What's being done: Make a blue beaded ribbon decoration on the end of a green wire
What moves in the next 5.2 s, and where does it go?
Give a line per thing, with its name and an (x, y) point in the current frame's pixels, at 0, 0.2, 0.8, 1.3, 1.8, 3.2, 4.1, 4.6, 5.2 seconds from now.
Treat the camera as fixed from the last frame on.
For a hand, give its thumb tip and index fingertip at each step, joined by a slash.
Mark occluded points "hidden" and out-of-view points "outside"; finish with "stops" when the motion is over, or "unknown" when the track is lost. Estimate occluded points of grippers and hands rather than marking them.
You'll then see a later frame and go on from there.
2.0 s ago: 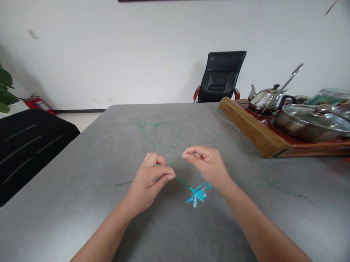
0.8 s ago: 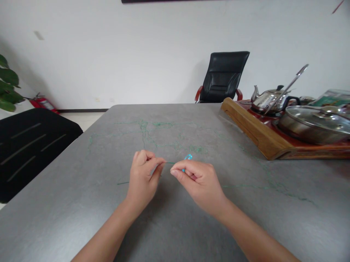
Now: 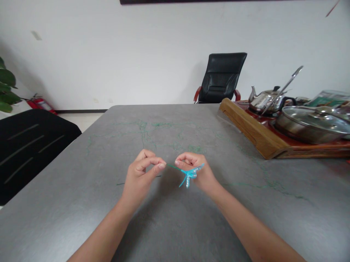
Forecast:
blue beaded ribbon flower with short green stem: (189, 174) (185, 163) (183, 161) (196, 188) (191, 172) (197, 192) (183, 165) (180, 161) (172, 151)
thin green thread: (238, 185) (235, 184) (237, 185) (245, 186) (240, 188) (212, 188) (193, 176) (190, 157) (243, 192)
left hand: (163, 164)/(166, 165) (159, 160)/(161, 162) (159, 162)/(162, 163) (170, 171)/(176, 174) (165, 164)/(166, 170) (172, 171)/(174, 177) (162, 159)/(162, 162) (160, 157)/(160, 160) (157, 155)/(154, 156)
right hand: (176, 162)/(177, 168) (168, 172)/(169, 177) (166, 179)/(163, 187) (186, 156)/(184, 160) (170, 166)/(175, 171) (182, 156)/(183, 160) (184, 158)/(177, 153) (196, 153)/(194, 161) (252, 168)/(252, 163)

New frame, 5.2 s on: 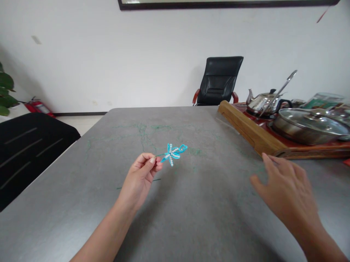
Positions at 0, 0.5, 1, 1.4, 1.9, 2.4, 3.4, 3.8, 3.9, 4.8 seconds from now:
blue beaded ribbon flower with short green stem: (172, 154) (181, 159) (180, 159) (188, 163) (202, 198) (189, 170) (195, 190) (200, 198) (198, 192) (179, 170)
thin green thread: (243, 194) (245, 191) (241, 193) (244, 196) (257, 188) (247, 191) (250, 192) (215, 195) stops
left hand: (158, 158)/(154, 160) (160, 162)/(160, 165) (159, 164)/(161, 165) (164, 168)/(168, 170) (176, 179)/(179, 185) (164, 166)/(163, 172) (172, 177)/(180, 180) (173, 175)/(175, 181) (170, 173)/(171, 179) (164, 163)/(160, 165)
right hand: (251, 169)/(251, 165) (154, 183)/(158, 162) (167, 185)/(162, 188) (176, 174)/(172, 176) (181, 158)/(181, 161) (169, 169)/(173, 176) (184, 163)/(178, 169) (181, 159)/(181, 165) (180, 161)/(180, 166) (212, 160)/(215, 167)

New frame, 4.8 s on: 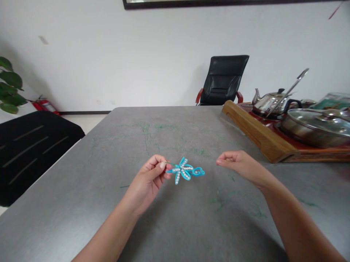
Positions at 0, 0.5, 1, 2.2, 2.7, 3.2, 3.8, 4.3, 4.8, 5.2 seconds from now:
blue beaded ribbon flower with short green stem: (184, 170) (182, 160) (188, 168) (189, 164) (191, 155) (195, 151) (192, 155) (193, 157) (197, 154) (196, 153)
straight green wire: (131, 185) (131, 185) (131, 185) (131, 185) (131, 185) (131, 185) (131, 185) (131, 185) (131, 185) (157, 180)
thin green thread: (220, 198) (223, 203) (227, 201) (227, 199) (227, 197) (229, 197) (229, 198) (227, 199) (228, 199) (230, 197)
left hand: (168, 163)/(165, 165) (166, 161)/(164, 165) (168, 167)/(171, 169) (170, 164)/(169, 168) (176, 168)/(175, 176) (170, 171)/(175, 169) (175, 173)/(175, 174) (175, 170)/(173, 179) (171, 169)/(171, 175) (148, 179)/(152, 184)
right hand: (217, 161)/(220, 169) (169, 177)/(165, 173) (176, 184)/(170, 183) (172, 170)/(174, 162) (175, 166)/(177, 173) (179, 161)/(179, 169) (177, 166)/(179, 174) (176, 168)/(178, 175) (179, 166)/(180, 173) (181, 164)/(182, 172)

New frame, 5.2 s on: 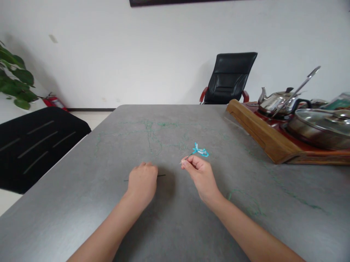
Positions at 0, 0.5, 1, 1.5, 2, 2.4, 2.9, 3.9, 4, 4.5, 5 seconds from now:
blue beaded ribbon flower with short green stem: (199, 151) (198, 151) (195, 153) (195, 153) (187, 155) (183, 160) (173, 154) (170, 149) (170, 150) (166, 152) (169, 150)
straight green wire: (159, 175) (178, 163) (180, 166) (170, 180) (174, 188) (174, 200) (185, 193) (187, 180) (188, 182) (188, 187) (189, 182)
thin green thread: (231, 194) (232, 197) (232, 193) (233, 192) (235, 192) (199, 195) (199, 195) (231, 195) (232, 194) (233, 193) (198, 196)
left hand: (150, 174)/(154, 179) (175, 166)/(172, 168) (180, 165)/(176, 170) (182, 168)/(176, 171) (180, 165)/(179, 167) (180, 170)/(179, 175) (177, 162)/(174, 165) (176, 161)/(174, 159) (177, 162)/(177, 159) (175, 163)/(173, 163) (175, 160)/(174, 166)
right hand: (183, 161)/(184, 168) (180, 163)/(181, 170) (180, 165)/(182, 172) (179, 165)/(182, 173) (176, 173)/(181, 181) (175, 182)/(181, 187) (176, 176)/(178, 181) (177, 168)/(179, 174) (176, 168)/(180, 175) (176, 171)/(178, 177) (176, 168)/(180, 173)

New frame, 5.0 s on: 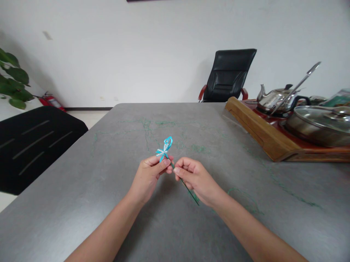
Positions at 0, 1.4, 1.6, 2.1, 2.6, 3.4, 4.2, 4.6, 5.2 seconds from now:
blue beaded ribbon flower with short green stem: (165, 149) (169, 146) (170, 144) hidden hidden (151, 166) (148, 190) hidden hidden
straight green wire: (184, 183) (186, 180) (188, 183) (191, 186) (190, 184) (184, 157) (192, 182) (185, 183) (177, 161)
thin green thread: (195, 196) (194, 194) (196, 198) (197, 196) (214, 199) (214, 197) (217, 204) (217, 204) (216, 208)
left hand: (171, 160)/(171, 165) (170, 165)/(172, 162) (168, 167)/(182, 163) (172, 174)/(177, 183) (168, 171)/(172, 176) (165, 163)/(166, 167) (169, 182)/(169, 188) (164, 183)/(164, 191) (161, 167)/(160, 175)
right hand: (173, 168)/(176, 173) (175, 164)/(179, 170) (174, 165)/(179, 172) (173, 177)/(178, 182) (183, 176)/(186, 179) (180, 166)/(183, 171) (177, 170)/(182, 173) (178, 172)/(182, 178) (178, 171)/(178, 178)

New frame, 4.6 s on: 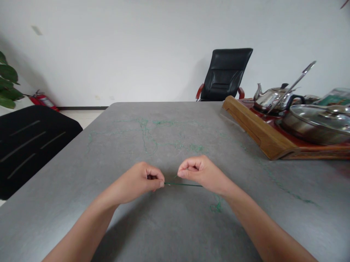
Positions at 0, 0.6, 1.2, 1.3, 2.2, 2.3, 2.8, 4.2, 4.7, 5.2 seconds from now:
straight green wire: (183, 184) (175, 162) (186, 173) (188, 179) (170, 177) (170, 175) (172, 166) (177, 187) (177, 165) (180, 162)
thin green thread: (217, 205) (215, 209) (215, 207) (216, 207) (213, 208) (214, 209) (214, 209) (215, 208) (233, 192) (237, 194)
left hand: (162, 184)/(162, 193) (159, 169)/(158, 176) (163, 178)/(165, 184) (163, 183)/(164, 188) (158, 179)/(159, 187) (158, 178)/(158, 186) (157, 171)/(157, 177) (161, 187)/(162, 195) (160, 171)/(160, 178) (161, 169)/(162, 174)
right hand: (177, 173)/(181, 179) (177, 172)/(177, 179) (175, 170)/(178, 177) (174, 172)/(178, 178) (176, 175)/(176, 182) (176, 175)/(176, 182) (176, 174)/(176, 181) (173, 178)/(175, 184) (174, 176)/(174, 184) (174, 169)/(175, 175)

